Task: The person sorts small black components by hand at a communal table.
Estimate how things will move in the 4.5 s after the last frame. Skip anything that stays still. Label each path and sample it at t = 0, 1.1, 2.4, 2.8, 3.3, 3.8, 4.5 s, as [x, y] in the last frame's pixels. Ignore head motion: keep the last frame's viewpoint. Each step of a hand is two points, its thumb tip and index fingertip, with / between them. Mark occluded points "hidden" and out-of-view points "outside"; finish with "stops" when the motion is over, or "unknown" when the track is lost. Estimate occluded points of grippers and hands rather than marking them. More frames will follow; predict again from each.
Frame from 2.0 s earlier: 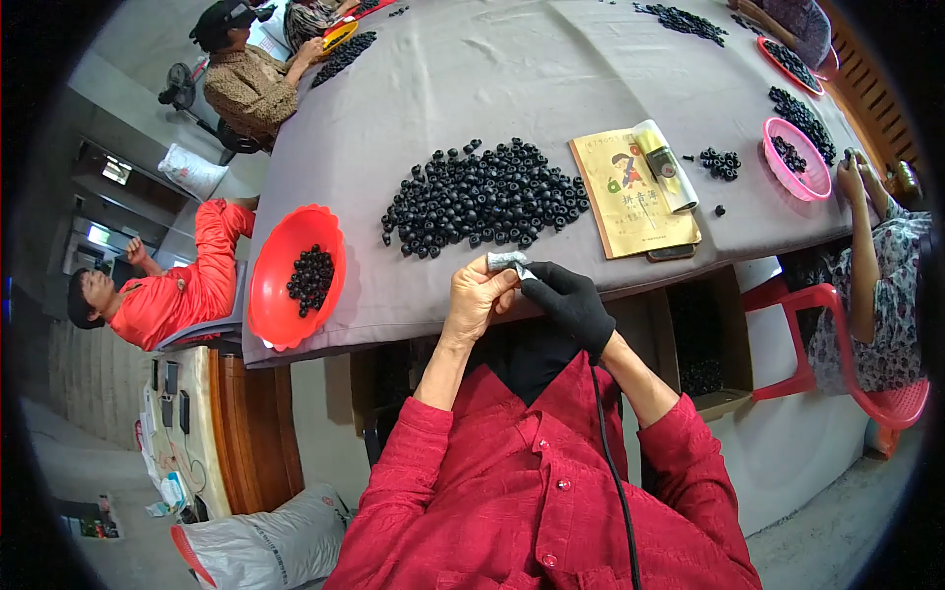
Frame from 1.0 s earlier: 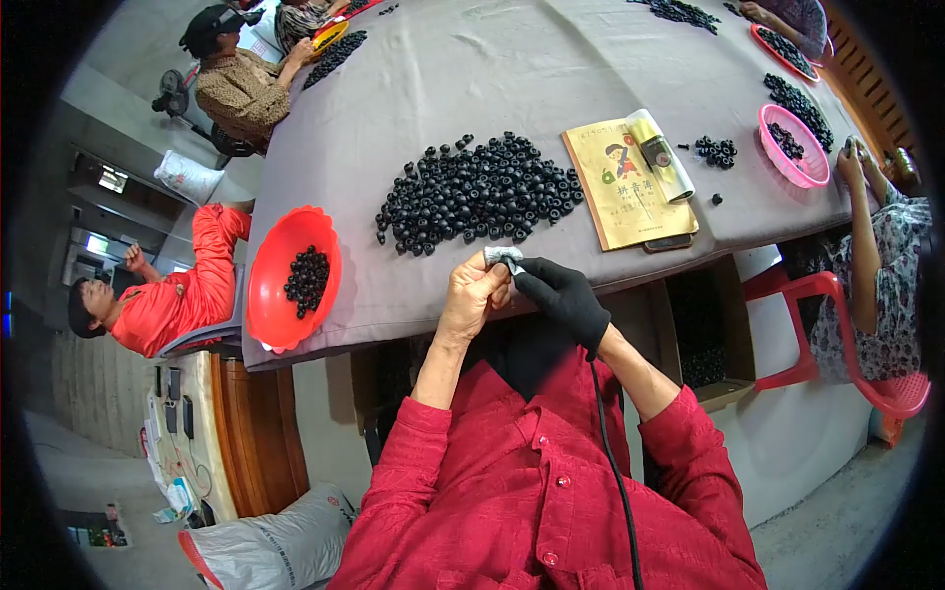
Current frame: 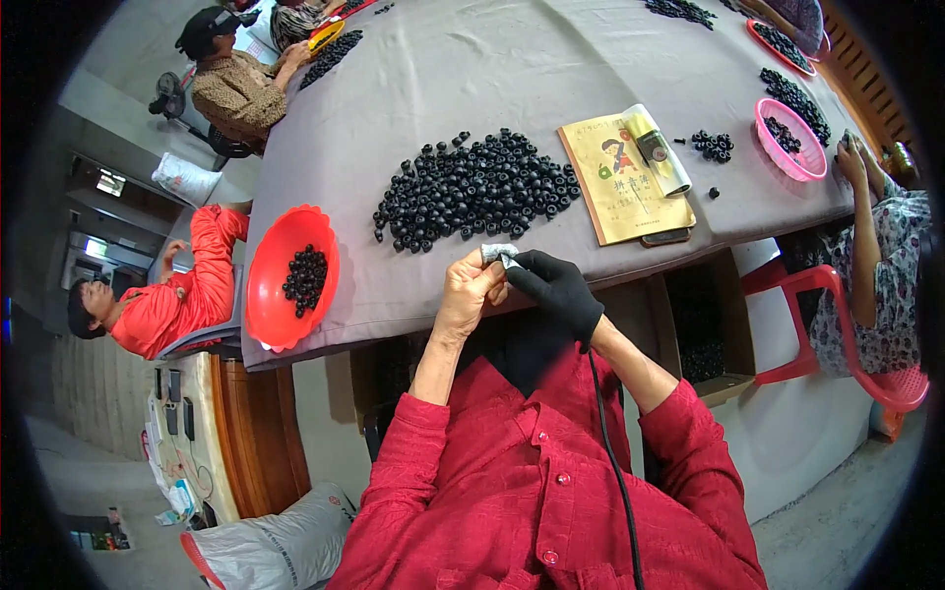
small black ring component: [501, 258] [501, 260] [502, 261] [503, 260] [457, 279] hidden hidden
left hand: [504, 262]/[513, 255] [499, 260]/[510, 254] [500, 263]/[512, 256] [501, 261]/[513, 256] [456, 284]/[460, 273] [349, 266]/[343, 256] [436, 248]/[422, 241]

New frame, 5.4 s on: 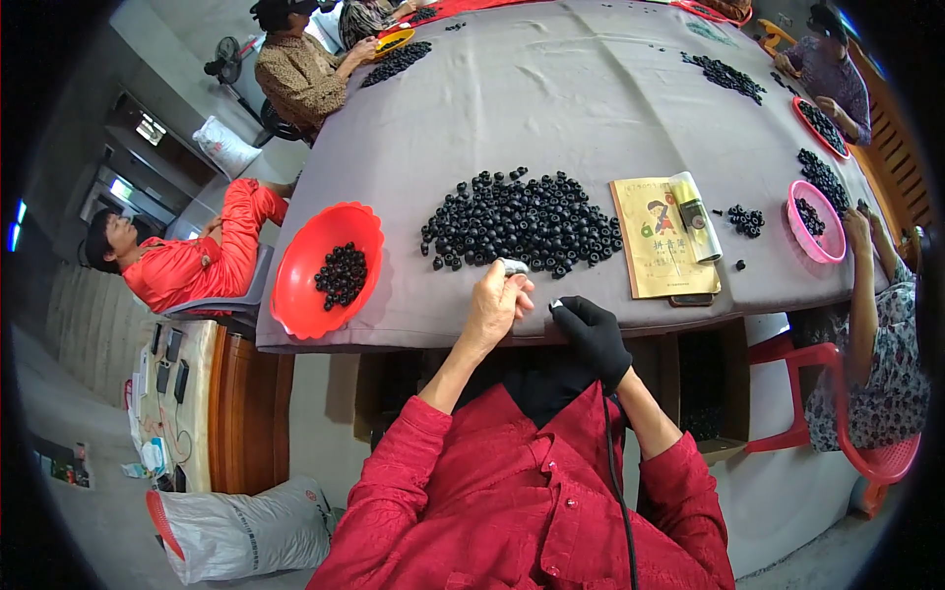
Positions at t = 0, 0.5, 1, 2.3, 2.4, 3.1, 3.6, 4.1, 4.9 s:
small black ring component: [511, 274] [555, 293] [550, 292] stops
left hand: [526, 278]/[521, 279] [550, 294]/[550, 296] [548, 293]/[552, 292] [545, 293]/[554, 291] [544, 293]/[553, 292] [546, 296]/[555, 294] [540, 292]/[550, 288] [540, 294]/[551, 290] [543, 297]/[554, 296]

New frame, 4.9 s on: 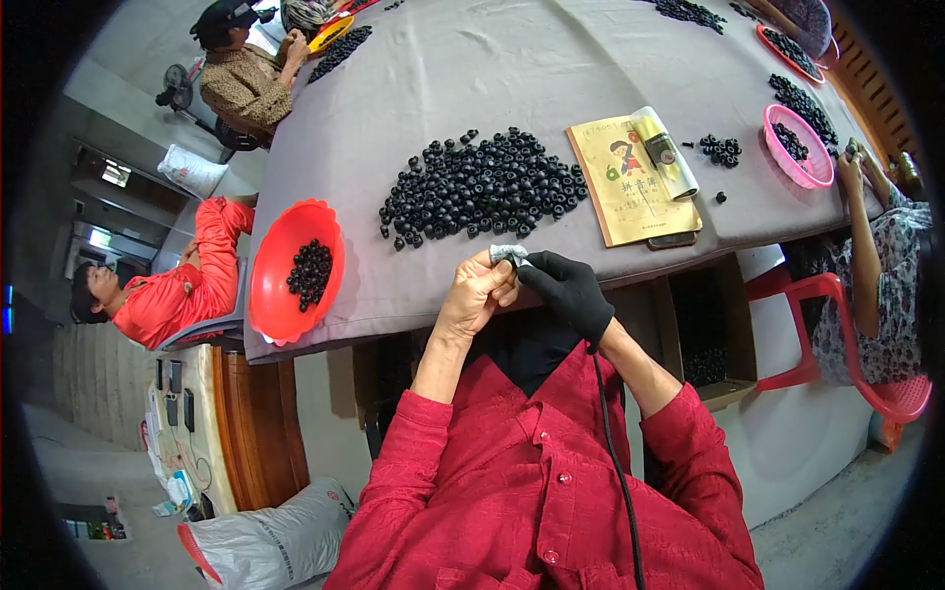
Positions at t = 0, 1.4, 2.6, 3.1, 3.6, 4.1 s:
small metal blade: [521, 261] [519, 267] [531, 266] [535, 267] [532, 269] [543, 258]
small black ring component: hidden hidden hidden hidden [401, 239] [521, 277]
left hand: [510, 261]/[521, 257] [508, 263]/[519, 261] [311, 267]/[304, 259] [415, 246]/[401, 237] [403, 243]/[398, 240] [523, 285]/[528, 278]

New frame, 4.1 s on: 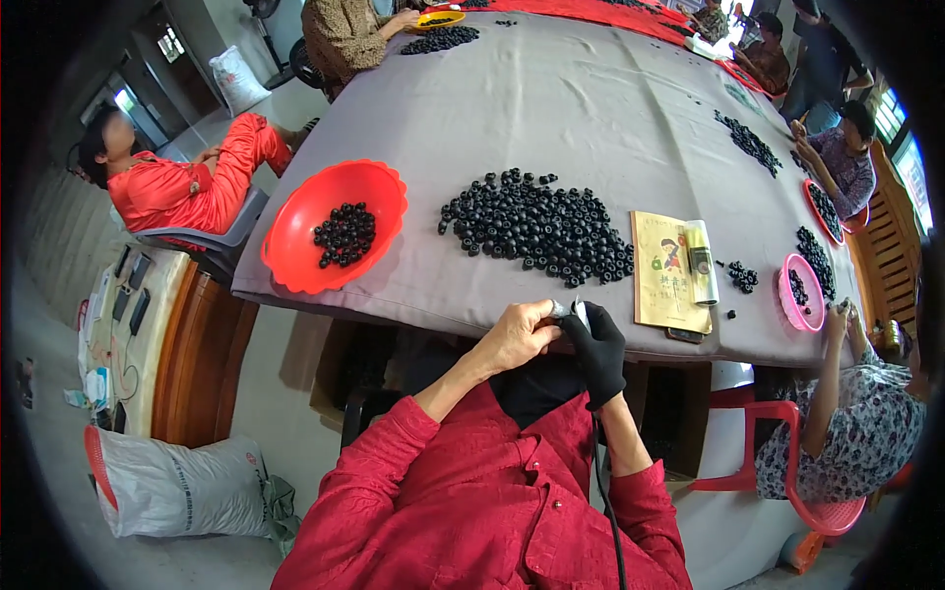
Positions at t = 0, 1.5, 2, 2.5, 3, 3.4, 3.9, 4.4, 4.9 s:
small metal blade: [580, 311] [568, 309] [568, 307] stops
small black ring component: [558, 320] [562, 298] stops
left hand: [557, 328]/[563, 324] [561, 298]/[569, 293] [563, 299]/[571, 296] stops

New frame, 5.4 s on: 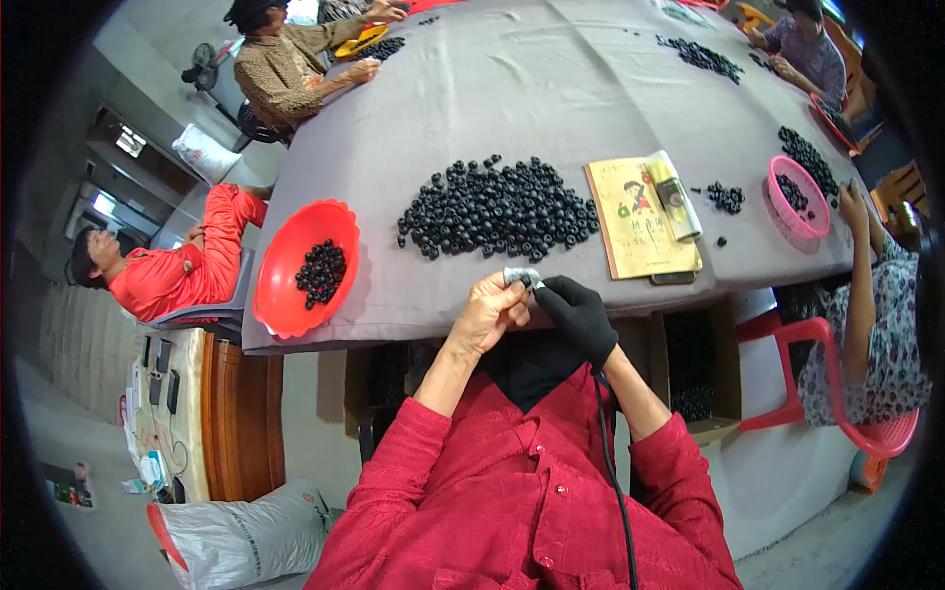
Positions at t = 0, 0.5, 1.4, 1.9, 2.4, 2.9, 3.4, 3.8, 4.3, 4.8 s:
small metal blade: [537, 285] [541, 287] [541, 289] [543, 290] [543, 288] [543, 288] [530, 256] [536, 248] [519, 269] [517, 268]
small black ring component: hidden hidden hidden [459, 251] [461, 248] [457, 259] [512, 257] stops
left hand: [522, 285]/[532, 282] [324, 258]/[322, 250] [473, 253]/[455, 237] [468, 259]/[453, 251] [465, 255]/[454, 246] [461, 262]/[463, 250] [507, 260]/[514, 248] [510, 262]/[518, 258] stops
right hand: [542, 294]/[538, 290] [543, 295]/[540, 291] [543, 295]/[540, 293] [544, 299]/[541, 296] [545, 297]/[542, 294] [545, 297]/[542, 294] [535, 271]/[535, 265] [538, 263]/[535, 258] [527, 281]/[525, 264] [524, 281]/[524, 262]

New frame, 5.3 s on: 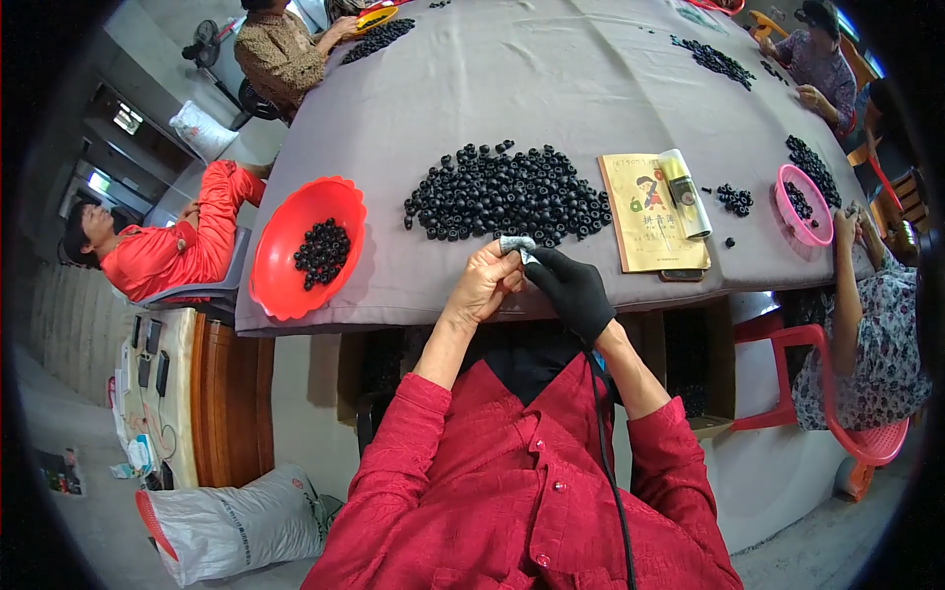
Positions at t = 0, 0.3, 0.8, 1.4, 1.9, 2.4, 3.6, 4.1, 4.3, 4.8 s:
small black ring component: hidden hidden hidden hidden hidden hidden hidden [496, 232] [499, 240] [513, 251]
left hand: [519, 251]/[528, 247] [519, 251]/[528, 246] [520, 250]/[528, 248] [521, 254]/[530, 255] [523, 255]/[530, 256] [517, 256]/[527, 251] [445, 244]/[442, 234] [500, 242]/[494, 227] [499, 246]/[491, 233] [511, 258]/[507, 248]

